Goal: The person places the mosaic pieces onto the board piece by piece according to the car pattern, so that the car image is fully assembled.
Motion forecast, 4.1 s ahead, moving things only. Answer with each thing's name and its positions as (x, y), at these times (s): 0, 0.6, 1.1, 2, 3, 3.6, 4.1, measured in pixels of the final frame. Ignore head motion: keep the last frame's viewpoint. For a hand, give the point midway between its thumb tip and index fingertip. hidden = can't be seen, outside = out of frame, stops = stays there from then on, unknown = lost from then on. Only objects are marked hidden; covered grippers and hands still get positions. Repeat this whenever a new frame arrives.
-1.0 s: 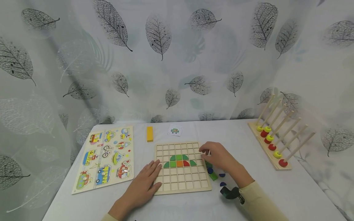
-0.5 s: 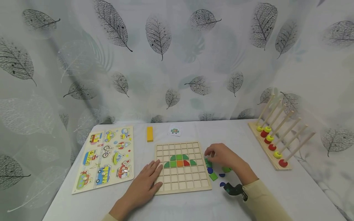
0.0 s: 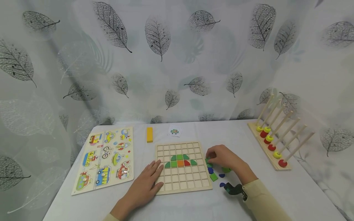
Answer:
dark green quarter-circle tile: (207, 161) (212, 157) (214, 157) (213, 155) (206, 151) (196, 154) (190, 157)
right hand: (208, 161) (216, 158) (216, 157) (214, 157) (207, 153) (197, 157) (189, 161)

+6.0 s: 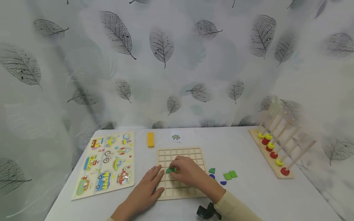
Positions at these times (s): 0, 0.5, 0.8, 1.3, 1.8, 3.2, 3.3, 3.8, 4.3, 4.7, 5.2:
right hand: (171, 172) (169, 174) (168, 177) (169, 177) (168, 177) (185, 168) (189, 167) (213, 166) (228, 173) (229, 178) (228, 178)

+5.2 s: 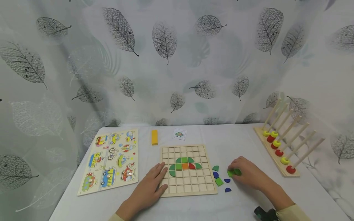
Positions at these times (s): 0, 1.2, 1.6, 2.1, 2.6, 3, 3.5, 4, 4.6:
light green square tile: (231, 173) (220, 166) (213, 164) (203, 164) (196, 165) (189, 165) (183, 167) (180, 170) (179, 173)
right hand: (231, 176) (220, 169) (214, 167) (204, 167) (197, 167) (191, 167) (184, 169) (180, 172) (180, 175)

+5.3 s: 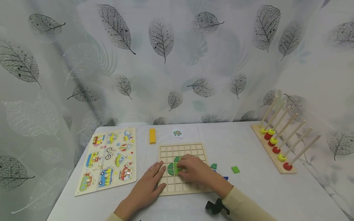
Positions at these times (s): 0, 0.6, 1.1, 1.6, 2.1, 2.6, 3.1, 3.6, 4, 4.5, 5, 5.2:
light green square tile: (217, 180) (217, 180) (217, 180) (217, 180) (217, 180) (218, 181) (218, 181) (218, 181) (218, 176) (212, 171) (205, 169) (201, 167)
right hand: (179, 172) (196, 165) (212, 166) (220, 176) (219, 183) (220, 183) (219, 184) (220, 184) (219, 179) (214, 173) (207, 171) (202, 169)

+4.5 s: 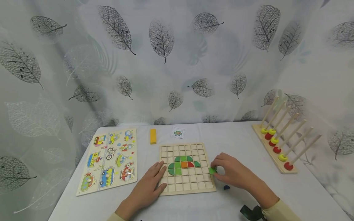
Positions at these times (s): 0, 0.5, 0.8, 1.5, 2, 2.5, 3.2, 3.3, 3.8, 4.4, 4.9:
light green square tile: (212, 171) (205, 169) (202, 167) (191, 165) (186, 167) (184, 170) stops
right hand: (214, 173) (207, 171) (203, 169) (192, 168) (188, 169) (186, 172) (186, 172) (186, 172) (187, 172) (202, 165) (216, 162)

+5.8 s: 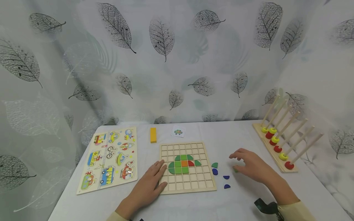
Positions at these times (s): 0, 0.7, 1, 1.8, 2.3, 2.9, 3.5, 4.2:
light green square tile: (236, 170) (236, 168) (236, 168) (234, 167) (230, 164) (222, 162) (214, 161) (203, 163)
right hand: (233, 165) (237, 169) (237, 170) (235, 169) (231, 167) (223, 165) (215, 164) (205, 165)

